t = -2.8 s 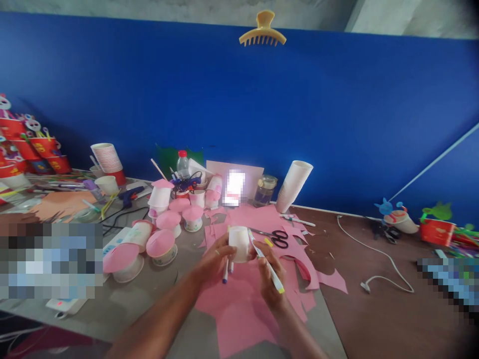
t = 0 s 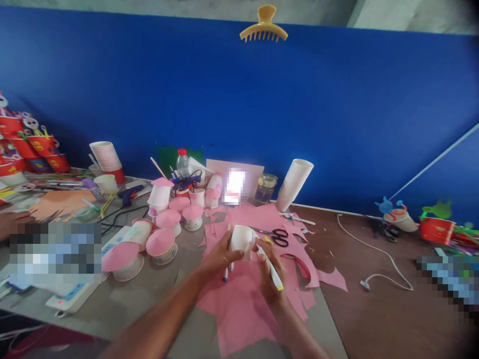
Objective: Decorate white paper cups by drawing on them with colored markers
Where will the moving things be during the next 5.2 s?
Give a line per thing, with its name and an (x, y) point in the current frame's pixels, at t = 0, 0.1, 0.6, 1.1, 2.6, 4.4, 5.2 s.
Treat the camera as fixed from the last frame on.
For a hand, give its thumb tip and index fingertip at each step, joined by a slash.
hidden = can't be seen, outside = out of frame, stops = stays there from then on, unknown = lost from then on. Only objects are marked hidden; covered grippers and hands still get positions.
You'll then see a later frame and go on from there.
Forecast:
white marker with yellow end: (270, 267) (269, 268) (264, 265) (264, 265) (264, 264) (271, 255) (268, 261)
right hand: (260, 253)/(252, 245) (259, 255)/(250, 245) (255, 255)/(252, 247) (254, 254)/(251, 246) (254, 254)/(251, 245) (266, 251)/(262, 235) (260, 251)/(257, 243)

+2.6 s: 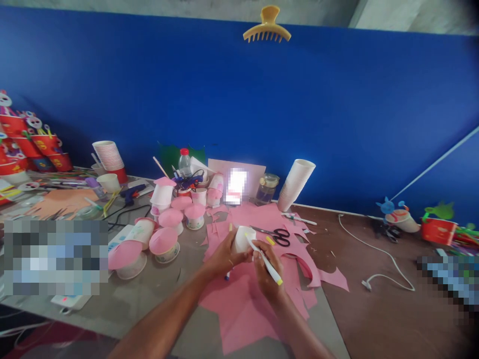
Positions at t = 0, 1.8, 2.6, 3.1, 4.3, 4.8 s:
white marker with yellow end: (266, 263) (273, 254) (270, 260) stops
left hand: (254, 253)/(249, 234) (245, 249)/(244, 231) stops
right hand: (256, 253)/(253, 244) (268, 250)/(264, 235) (263, 251)/(260, 243) (257, 253)/(256, 245) (258, 253)/(255, 246) (260, 250)/(256, 244)

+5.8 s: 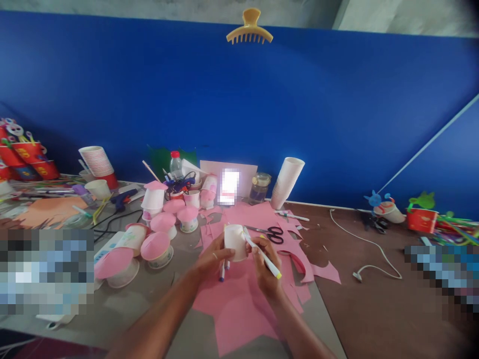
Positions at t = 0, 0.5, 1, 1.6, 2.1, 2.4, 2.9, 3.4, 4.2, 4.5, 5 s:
right hand: (255, 247)/(251, 244) (251, 252)/(248, 246) (247, 255)/(245, 247) (252, 250)/(249, 244) (254, 250)/(250, 245) (251, 254)/(247, 247) (249, 254)/(246, 246) (255, 247)/(250, 243) (252, 250)/(249, 244) (252, 251)/(249, 246) (254, 243)/(253, 231)

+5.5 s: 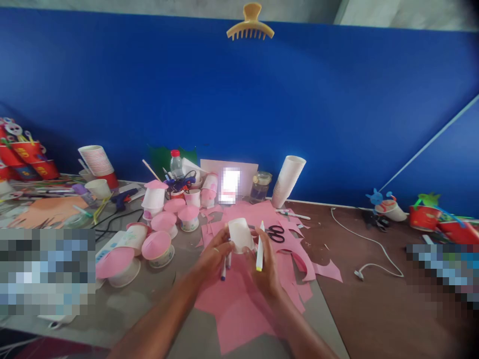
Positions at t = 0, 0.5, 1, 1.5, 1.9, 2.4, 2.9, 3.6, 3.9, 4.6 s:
white marker with yellow end: (260, 247) (267, 253) (264, 263) (263, 262) (264, 263) (264, 262) (265, 261) (269, 259) (267, 257) (270, 250)
left hand: (237, 242)/(239, 226) (239, 244)/(242, 228) (241, 245)/(243, 235) (240, 246)/(242, 233) (241, 245)/(243, 232) (240, 245)/(242, 233) (242, 250)/(243, 233) (240, 247)/(241, 231) stops
right hand: (248, 247)/(254, 229) (259, 249)/(260, 231) (253, 254)/(252, 243) (252, 253)/(250, 245) (253, 254)/(250, 247) (253, 252)/(250, 246) (255, 250)/(251, 245) (257, 249)/(253, 247) (255, 247)/(252, 244) (262, 241)/(257, 240)

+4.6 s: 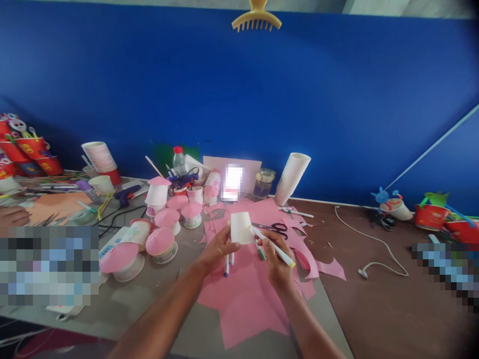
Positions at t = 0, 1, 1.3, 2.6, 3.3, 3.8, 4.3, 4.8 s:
white paper cup: (241, 227) (236, 223) (238, 224) (218, 216) (219, 223) stops
white marker with yellow end: (274, 247) (277, 248) (278, 244) (260, 240) (260, 235) (274, 226) (269, 235) (268, 241)
yellow marker cap: (268, 235) (268, 235) (268, 235) (268, 235) (268, 235) (268, 235) (262, 236) (256, 236)
left hand: (243, 244)/(247, 226) (237, 240)/(240, 225) (239, 240)/(240, 225) (225, 229)/(212, 212) (223, 231)/(211, 213) (226, 229)/(212, 210) (238, 244)/(246, 245) (246, 244)/(248, 239)
right hand: (265, 238)/(261, 237) (270, 239)/(265, 239) (276, 237)/(270, 227) (261, 247)/(255, 227) (260, 244)/(259, 224) (274, 232)/(280, 221) (272, 240)/(266, 230) (259, 237)/(262, 231)

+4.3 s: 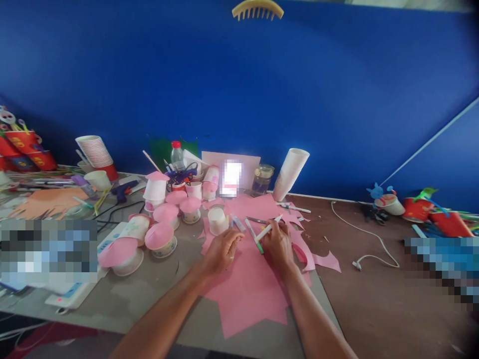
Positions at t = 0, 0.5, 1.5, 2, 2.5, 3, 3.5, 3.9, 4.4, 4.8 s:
yellow marker cap: (260, 230) (255, 231) (243, 237) (244, 239) hidden hidden hidden hidden hidden hidden
white marker with lavender cap: (235, 244) (235, 244) (235, 244) (235, 244) (235, 244) (235, 244) (235, 244) (239, 236) (241, 240) (246, 235)
left hand: (237, 239)/(244, 240) (244, 238)/(246, 234) (245, 239)/(244, 237) (243, 239)/(247, 244) (243, 241)/(246, 249) (219, 217)/(206, 204) (220, 223)/(208, 207) (223, 221)/(212, 208) (225, 224)/(217, 210) (219, 220)/(213, 206)
right hand: (269, 234)/(264, 225) (257, 232)/(260, 226) (268, 228)/(258, 231) (260, 228)/(251, 237) (256, 230)/(246, 240) (263, 226)/(266, 235) (233, 251)/(229, 242) (236, 256)/(234, 254) (241, 251)/(238, 237) (247, 248)/(242, 234)

